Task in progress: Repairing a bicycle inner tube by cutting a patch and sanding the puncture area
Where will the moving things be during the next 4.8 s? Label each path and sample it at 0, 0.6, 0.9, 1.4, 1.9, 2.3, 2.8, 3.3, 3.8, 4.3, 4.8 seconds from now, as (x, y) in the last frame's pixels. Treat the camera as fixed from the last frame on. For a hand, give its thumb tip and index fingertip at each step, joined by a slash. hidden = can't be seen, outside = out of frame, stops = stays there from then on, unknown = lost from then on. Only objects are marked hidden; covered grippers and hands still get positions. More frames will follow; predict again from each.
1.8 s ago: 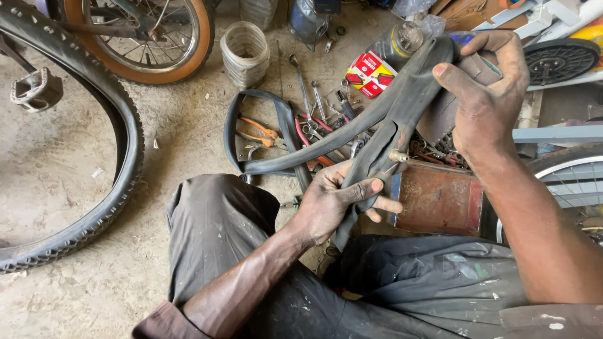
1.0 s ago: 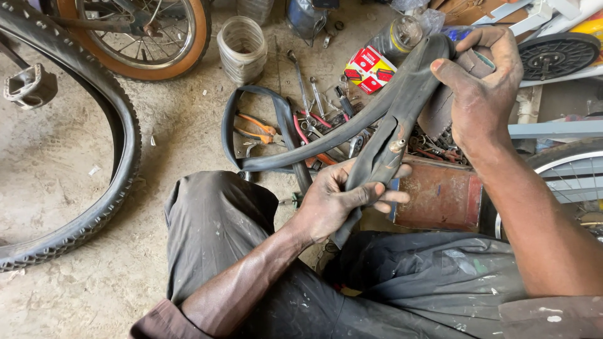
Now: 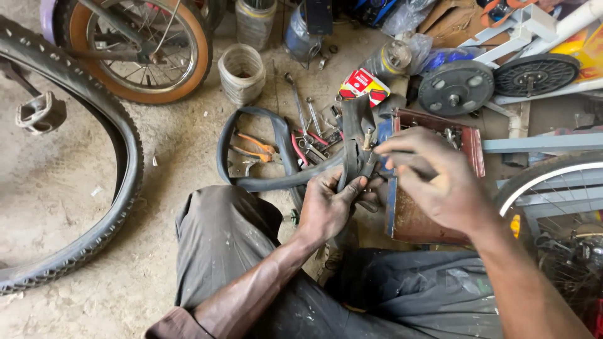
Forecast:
black rubber inner tube: (351, 158) (355, 158) (353, 157) (344, 154) (336, 152) (345, 150) (347, 133) (337, 140) (341, 149) (338, 143) (340, 140)
brown sandpaper block: (415, 166) (398, 167) (423, 161) (377, 169) (372, 173) (384, 152) (388, 160) (374, 165) (393, 164) (375, 172) (378, 178)
left hand: (364, 181)/(371, 172) (368, 186)/(372, 178) (361, 181)/(370, 170) (366, 168)/(363, 180) (362, 173)/(357, 190) (360, 191)/(373, 176) (359, 178)/(371, 171) (350, 181)/(365, 167) (352, 180)/(360, 181) (348, 180)/(361, 175) (352, 193)/(365, 186)
right hand: (397, 169)/(384, 146) (374, 169)/(370, 156) (407, 168)/(411, 125) (372, 153)/(378, 120) (362, 154)/(369, 133) (381, 143)/(388, 115) (384, 147)/(391, 111) (375, 150)/(384, 120) (389, 152)/(402, 117) (374, 161)/(384, 130) (375, 159)/(377, 124)

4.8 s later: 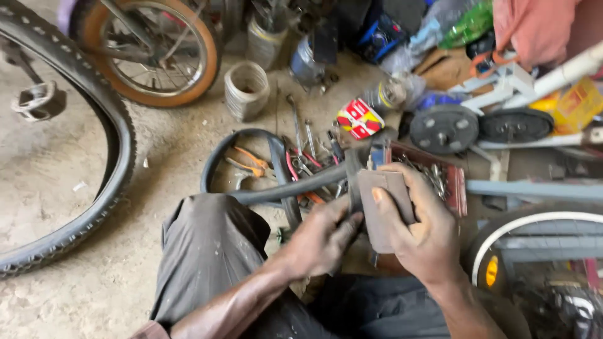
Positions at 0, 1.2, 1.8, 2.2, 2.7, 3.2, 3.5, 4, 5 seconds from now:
black rubber inner tube: (351, 172) (350, 165) (354, 165) (345, 184) (353, 177) stops
brown sandpaper block: (385, 209) (382, 181) (388, 189) (397, 197) (388, 189) (399, 187) (393, 180) (416, 190) (387, 183)
left hand: (358, 222)/(371, 216) (351, 231)/(371, 213) (361, 235)/(376, 217) (351, 210)/(358, 197) (355, 216)/(364, 209) (356, 220)/(361, 219) (350, 220)/(350, 220) (353, 212)/(358, 214) (355, 218)/(356, 220)
right hand: (383, 192)/(388, 161) (377, 178)/(387, 155) (383, 185)/(394, 160) (391, 188)/(401, 170) (381, 186)/(394, 171) (389, 174)/(402, 166) (388, 173)/(402, 159) (406, 177)/(418, 160) (377, 167)/(389, 164)

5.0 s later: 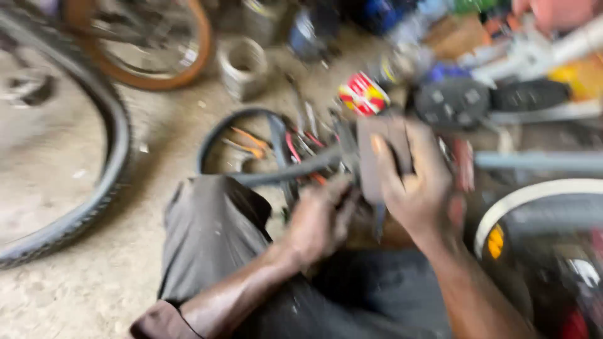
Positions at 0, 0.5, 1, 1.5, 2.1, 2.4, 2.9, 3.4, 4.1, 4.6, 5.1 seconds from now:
black rubber inner tube: (347, 155) (343, 153) (349, 166) (351, 160) (351, 152) (353, 151) (351, 161) (347, 153) (343, 151) (343, 147) (341, 142)
brown sandpaper block: (383, 157) (373, 182) (396, 178) (386, 171) (386, 167) (387, 167) (392, 168) (385, 159) (404, 153) (381, 158) (390, 145)
left hand: (352, 195)/(352, 197) (348, 188)/(348, 191) (354, 190)/(361, 184) (365, 189)/(365, 195) (369, 185)/(368, 189) (367, 182)/(369, 189) (360, 176)/(364, 183) (358, 173)/(366, 172) (349, 174)/(356, 178) (351, 169)/(351, 182) (343, 182)/(353, 174)
right hand: (372, 140)/(385, 136) (362, 163)/(366, 158) (387, 171)/(395, 148) (377, 152)/(384, 144) (381, 145)/(391, 144) (383, 144)/(390, 141) (380, 150)/(388, 139) (382, 136)/(391, 130) (394, 131)/(404, 125) (374, 143)/(386, 137) (385, 141)/(401, 127)

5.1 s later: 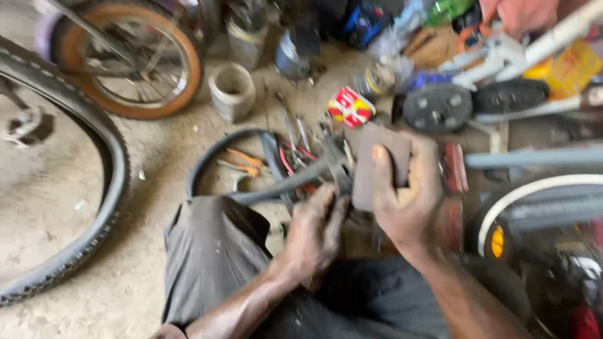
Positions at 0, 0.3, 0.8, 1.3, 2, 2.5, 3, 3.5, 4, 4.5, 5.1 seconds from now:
black rubber inner tube: (334, 166) (336, 168) (342, 173) (341, 175) (334, 174) (336, 168) (345, 167) (343, 177) (346, 179) (339, 182) (338, 165)
brown sandpaper block: (381, 169) (382, 170) (391, 176) (374, 201) (371, 192) (370, 184) (391, 150) (380, 192) (404, 170) (377, 194) (377, 170)
left hand: (339, 204)/(348, 197) (341, 202)/(350, 199) (349, 209)/(357, 204) (344, 204)/(357, 192) (341, 197)/(351, 186) (343, 193)/(350, 201) (348, 201)/(354, 210) (348, 204)/(357, 200) (348, 202)/(360, 193) (346, 192)/(352, 196) (344, 184)/(351, 204)
right hand: (375, 165)/(390, 150) (377, 166)/(389, 153) (387, 164)/(398, 151) (375, 180)/(384, 169) (368, 176)/(376, 161) (364, 161)/(373, 161) (384, 135)/(391, 141) (381, 170)/(389, 161) (399, 158)/(405, 135) (368, 178)/(376, 163) (372, 153)/(381, 149)

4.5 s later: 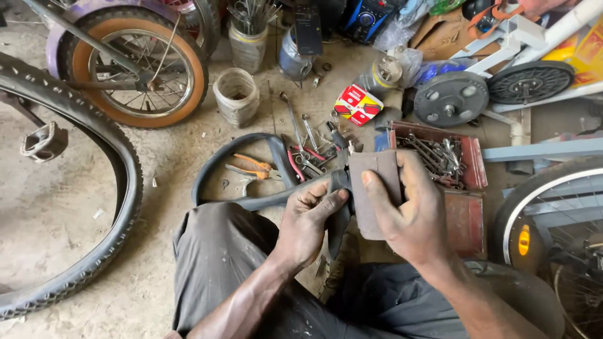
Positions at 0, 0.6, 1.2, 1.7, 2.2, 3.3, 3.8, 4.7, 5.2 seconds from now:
black rubber inner tube: (337, 180) (334, 163) (326, 160) (324, 160) (322, 156) (333, 169) stops
brown sandpaper block: (376, 193) (375, 167) (365, 167) (361, 166) (362, 169) (376, 186) (376, 177) (372, 166) (378, 179)
left hand: (345, 191)/(352, 195) (341, 183)/(350, 204) (333, 181)/(346, 187) (329, 176)/(333, 204) (334, 185)/(337, 204) (323, 180)/(328, 198) (342, 187)/(346, 183) (344, 179)/(352, 192) (344, 205)/(354, 204)
right hand: (366, 176)/(374, 160) (369, 150)/(378, 144) (365, 153)/(376, 140) (356, 155)/(362, 135) (359, 161)/(368, 139) (374, 172)/(380, 153) (368, 171)/(374, 146) (363, 150)/(370, 138) (378, 163)/(381, 142)

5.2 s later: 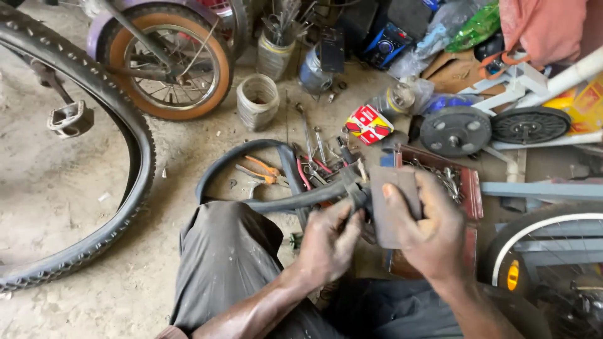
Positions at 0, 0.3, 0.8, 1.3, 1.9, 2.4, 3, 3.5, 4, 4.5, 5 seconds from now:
black rubber inner tube: (351, 186) (351, 192) (348, 194) (352, 191) (348, 186) (351, 188) (344, 201) (344, 195) (340, 190) (340, 194) (337, 181)
brown sandpaper block: (396, 205) (398, 217) (400, 204) (385, 211) (380, 210) (383, 206) (377, 222) (387, 208) (370, 191) (374, 213) (365, 196)
left hand: (360, 226)/(370, 226) (359, 231)/(359, 236) (360, 215)/(366, 207) (377, 229)/(370, 239) (372, 228)/(364, 229) (365, 225)/(355, 232) (355, 230)/(361, 216) (356, 227)/(353, 231) (345, 231)/(348, 227) (348, 234)/(351, 228) (337, 229)/(339, 216)
right hand: (397, 190)/(403, 171) (396, 198)/(399, 177) (394, 192)/(399, 174) (382, 192)/(384, 180) (376, 182)/(382, 186) (377, 182)/(384, 179) (377, 200)/(380, 186) (379, 193)/(385, 173) (366, 182)/(377, 170) (369, 199)/(374, 178) (364, 186)/(371, 170)

